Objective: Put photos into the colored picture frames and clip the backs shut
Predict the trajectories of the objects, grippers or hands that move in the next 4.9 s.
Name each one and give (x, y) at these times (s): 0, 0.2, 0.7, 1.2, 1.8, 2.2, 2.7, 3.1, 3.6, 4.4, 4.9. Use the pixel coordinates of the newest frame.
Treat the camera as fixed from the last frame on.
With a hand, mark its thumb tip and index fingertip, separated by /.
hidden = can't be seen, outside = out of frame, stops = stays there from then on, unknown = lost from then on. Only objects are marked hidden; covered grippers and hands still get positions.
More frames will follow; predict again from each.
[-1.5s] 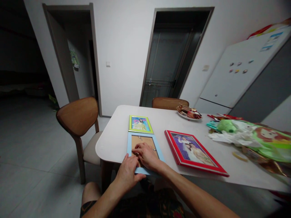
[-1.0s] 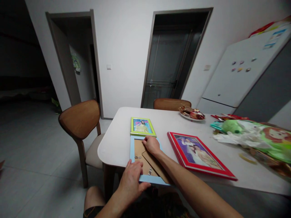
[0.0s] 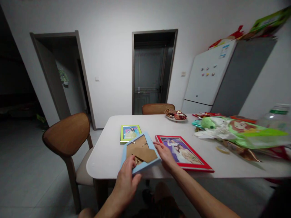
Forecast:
light blue picture frame: (140, 152) (145, 143) (178, 145) (178, 148) stops
lime green picture frame: (131, 133) (131, 133) (131, 133) (131, 133) (130, 144) (126, 158) (126, 151) (130, 154) (135, 158) stops
brown backing board with stand: hidden hidden hidden hidden hidden hidden hidden (131, 152) (134, 157) stops
photo of woman in yellow dress: (131, 133) (131, 133) (131, 133) (131, 133) (130, 143) (126, 157) (125, 147) hidden hidden hidden hidden
left hand: (139, 174)/(139, 162) (149, 158)/(146, 153) (168, 157)/(166, 153) (152, 160)/(149, 152) (137, 164)/(135, 151) (142, 174)/(145, 170) (133, 158)/(133, 146) (119, 161)/(113, 151) (125, 181)/(127, 168) (127, 181)/(130, 173) (127, 182)/(130, 175)
right hand: (153, 145)/(149, 144) (148, 153)/(144, 151) (186, 141)/(184, 137) (159, 141)/(157, 136) (140, 157)/(134, 152) (151, 162)/(146, 155) (142, 154)/(139, 148) (133, 160)/(132, 152) (139, 169)/(136, 164) (131, 162)/(126, 161) (127, 151)/(129, 152)

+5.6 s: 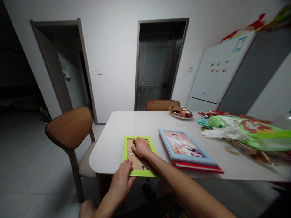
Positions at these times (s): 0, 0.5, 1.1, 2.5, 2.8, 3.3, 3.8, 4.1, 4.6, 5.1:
lime green picture frame: (139, 156) (140, 155) (141, 155) (140, 155) (141, 154) (142, 154) (141, 154) (140, 149) (140, 155) (142, 155)
brown backing board with stand: (139, 154) (139, 153) (140, 154) (139, 153) (140, 152) (116, 153) (110, 156) (107, 156) stops
photo of woman in yellow dress: hidden hidden hidden hidden hidden (141, 153) (141, 153) (137, 147) (119, 150) (120, 152)
left hand: (132, 177)/(135, 170) (132, 176)/(135, 168) (131, 177)/(135, 170) (131, 176)/(135, 169) (132, 174)/(135, 165) (109, 153)/(108, 148) (101, 156)/(100, 149) (130, 160)/(127, 148) (110, 154)/(109, 144) (110, 156)/(109, 150)
right hand: (133, 146)/(134, 142) (137, 146)/(134, 141) (150, 150)/(148, 153) (144, 163)/(144, 155) (147, 158)/(145, 149) (146, 150)/(145, 143) (155, 152)/(154, 143) (148, 145)/(152, 132) (155, 153)/(153, 141) (157, 152)/(154, 144)

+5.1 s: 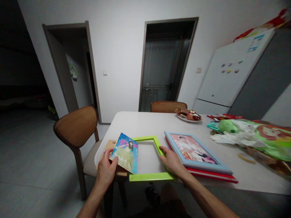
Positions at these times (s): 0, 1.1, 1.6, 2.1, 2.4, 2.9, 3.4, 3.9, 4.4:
brown backing board with stand: (112, 157) (112, 157) (112, 157) (112, 157) (112, 157) (112, 157) (112, 157) (114, 156) (144, 158)
photo of woman in yellow dress: (126, 153) (158, 141) (151, 133) (149, 145) (154, 157) (147, 158) (145, 158) (147, 158) hidden
left hand: (116, 157)/(115, 150) (137, 151)/(134, 147) (134, 147)/(132, 143) (152, 174)/(152, 171) (132, 168)/(130, 161) (142, 188)/(142, 175) (134, 185)/(136, 171) (106, 172)/(107, 162) (139, 175)/(140, 166)

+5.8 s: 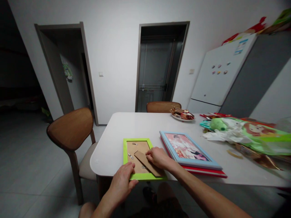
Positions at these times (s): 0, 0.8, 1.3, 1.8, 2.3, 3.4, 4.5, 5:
left hand: (135, 181)/(137, 172) (135, 181)/(137, 170) (137, 181)/(139, 172) (145, 182)/(147, 167) (140, 181)/(140, 168) (137, 181)/(137, 171) (137, 182)/(138, 170) (137, 184)/(138, 174)
right hand: (149, 155)/(148, 159) (153, 154)/(150, 155) (150, 169)/(143, 158) (149, 167)/(143, 161) (145, 169)/(141, 169) (146, 175)/(141, 176) (131, 156)/(131, 161) (136, 143)/(138, 145)

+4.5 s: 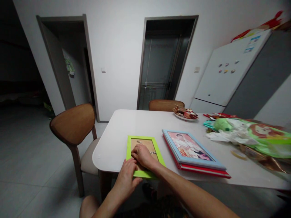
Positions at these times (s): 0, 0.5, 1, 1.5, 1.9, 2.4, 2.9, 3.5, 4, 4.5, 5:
light blue picture frame: (189, 148) (189, 148) (189, 148) (189, 148) (189, 148) (189, 148) (162, 140) (146, 131) (147, 126) stops
red picture frame: (200, 170) (200, 170) (200, 170) (200, 170) (200, 170) (200, 170) (162, 146) (147, 136) (162, 136) stops
lime green picture frame: (144, 156) (145, 157) (145, 158) (154, 136) (194, 133) (195, 142) (163, 130) (146, 123) (153, 128) (153, 128) (149, 123)
brown backing board with stand: (144, 154) (144, 156) (145, 157) (151, 126) hidden hidden hidden hidden hidden hidden hidden
photo of woman in yellow dress: hidden hidden hidden hidden (195, 132) (197, 141) (163, 129) (146, 122) stops
left hand: (139, 179)/(140, 167) (139, 181)/(140, 171) (141, 183)/(145, 169) (164, 148)/(157, 141) (192, 145)/(177, 131) (196, 158)/(183, 145) (155, 144)/(151, 135) (136, 135)/(132, 128) (160, 113)/(146, 96) (136, 109)/(144, 125) (139, 131)/(144, 142)
right hand: (134, 153)/(134, 158) (139, 141)/(140, 143) (142, 137)/(142, 140) (159, 149)/(150, 148) (210, 139)/(205, 131) (220, 145)/(216, 144) (176, 138)/(172, 135) (161, 125)/(161, 122) (155, 116)/(156, 95) (158, 111)/(155, 126) (146, 133)/(146, 129)

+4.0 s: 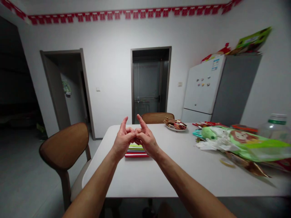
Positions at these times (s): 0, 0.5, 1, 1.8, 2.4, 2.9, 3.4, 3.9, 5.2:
lime green picture frame: (135, 147) (135, 147) (138, 140) (148, 178) (145, 183) (144, 182) (142, 181) (143, 181) (144, 182)
brown backing board with stand: hidden hidden hidden (147, 178) (145, 181) stops
left hand: (138, 133)/(129, 117) (122, 129)/(130, 143) (129, 149)/(134, 159) (144, 211)/(154, 188) (153, 210)/(160, 201) (138, 217)/(138, 204) (138, 217)/(139, 196) (137, 214)/(139, 199) (136, 212)/(139, 196)
right hand: (136, 135)/(137, 116) (142, 129)/(140, 143) (137, 149)/(137, 145) (162, 167)/(155, 160) (158, 178)/(154, 166) (154, 174)/(151, 174) (141, 174)/(139, 169) (130, 178)/(131, 179) (143, 181)/(137, 176)

